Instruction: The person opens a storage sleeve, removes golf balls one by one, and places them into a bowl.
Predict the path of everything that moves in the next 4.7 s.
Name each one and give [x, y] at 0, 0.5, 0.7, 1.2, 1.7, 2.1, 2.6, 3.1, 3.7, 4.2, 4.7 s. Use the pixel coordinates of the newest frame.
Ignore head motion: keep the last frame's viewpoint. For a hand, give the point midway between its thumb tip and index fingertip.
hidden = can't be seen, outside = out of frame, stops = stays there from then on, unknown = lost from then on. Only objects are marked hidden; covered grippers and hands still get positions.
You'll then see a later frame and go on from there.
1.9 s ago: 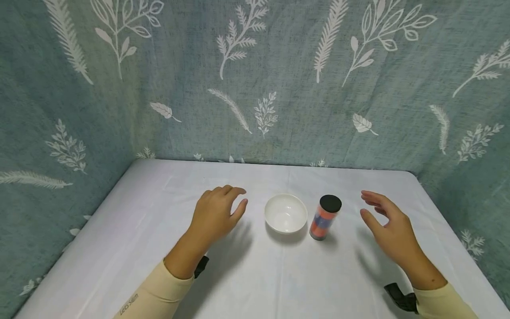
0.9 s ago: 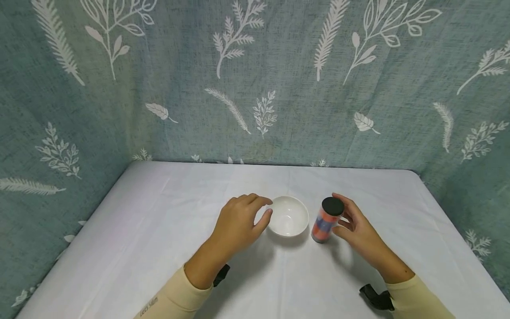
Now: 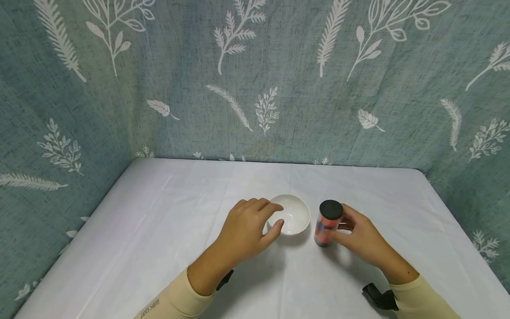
clear plastic storage tube: [327, 226] [319, 235] [318, 237] [311, 248] [312, 248] [316, 246] stops
black round cap: [331, 210] [322, 220] [320, 222] [308, 232] [300, 238] [298, 239] stops
orange golf ball: [329, 221] [321, 232] [318, 235] [311, 246] [310, 246] [310, 242] stops
blue golf ball: [325, 229] [317, 239] [316, 242] [317, 244] stops
orange golf ball: [323, 237] [316, 246] [315, 248] hidden hidden hidden hidden [330, 253] [330, 252] [329, 252] hidden
left hand: [275, 214] [278, 217] [284, 221] [298, 231] [302, 237] [301, 239] [301, 240] [301, 241] [301, 239] stops
right hand: [315, 222] [309, 231] [306, 233] [298, 245] [294, 248] [295, 250] [294, 245] stops

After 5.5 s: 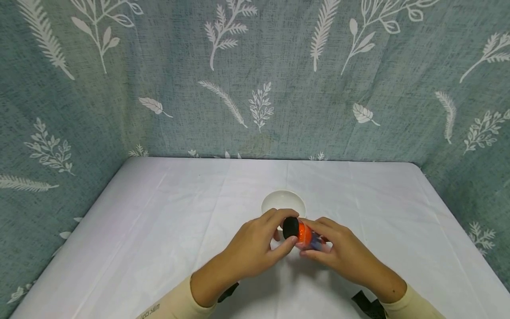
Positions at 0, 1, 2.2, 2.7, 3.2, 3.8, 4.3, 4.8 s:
clear plastic storage tube: [313, 239] [314, 233] [324, 224] [325, 224] [325, 224] stops
black round cap: [290, 229] [285, 222] [294, 246] [298, 255] [294, 264] [289, 263] stops
orange golf ball: [304, 234] [307, 228] [318, 217] stops
blue golf ball: [316, 241] [320, 236] [329, 228] stops
left hand: [290, 227] [283, 222] [292, 245] [294, 255] [290, 265] [285, 264] stops
right hand: [291, 239] [297, 231] [307, 218] stops

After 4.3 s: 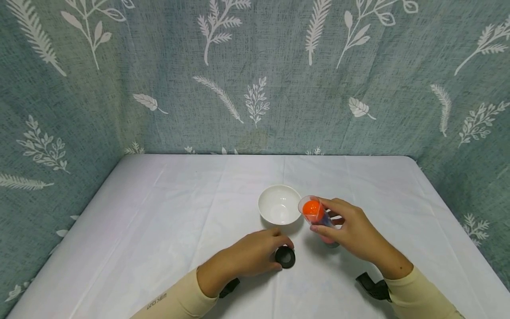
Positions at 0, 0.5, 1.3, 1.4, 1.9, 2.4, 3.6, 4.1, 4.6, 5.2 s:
clear plastic storage tube: [320, 218] [318, 221] [316, 220] [316, 221] [312, 225] [310, 227] [313, 229] [311, 222] [314, 219] [314, 218]
orange golf ball: [313, 211] [312, 213] [311, 213] [311, 214] [306, 219] [304, 222] [300, 226] [296, 219] stops
blue golf ball: [324, 222] [323, 223] [321, 224] [321, 225] [317, 230] [316, 230] [317, 231] [314, 222] [316, 220] [316, 218]
orange golf ball: [329, 237] [327, 239] [326, 239] [325, 239] [321, 244] hidden [329, 236] [326, 227] hidden hidden
left hand: [280, 258] [280, 259] [288, 249] [287, 245] [283, 220] [285, 221] [287, 223] [283, 218] stops
right hand: [303, 212] [302, 214] [300, 215] [300, 216] [296, 221] [294, 223] [292, 226] [292, 222] [292, 219] [289, 218]

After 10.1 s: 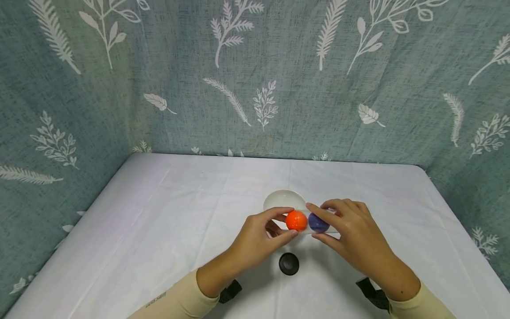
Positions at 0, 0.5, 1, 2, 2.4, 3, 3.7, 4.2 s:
orange golf ball: [296, 221] [293, 220] [285, 208] [291, 208] [292, 213] [292, 216] stops
blue golf ball: [319, 222] [326, 221] [331, 219] [332, 218] [332, 218] [331, 219] stops
left hand: [289, 221] [286, 220] [278, 208] [285, 209] [285, 212] [285, 215] [288, 212] [293, 223]

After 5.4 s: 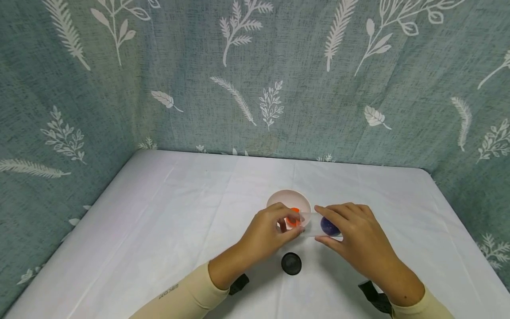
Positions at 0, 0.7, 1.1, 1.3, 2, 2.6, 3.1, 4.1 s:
blue golf ball: [331, 225] [315, 225] [313, 223] [313, 221] [308, 219] [305, 219] [303, 218] [293, 212]
left hand: [295, 225] [295, 226] [298, 223] [297, 221] [297, 218] [297, 219] [296, 218] [286, 212]

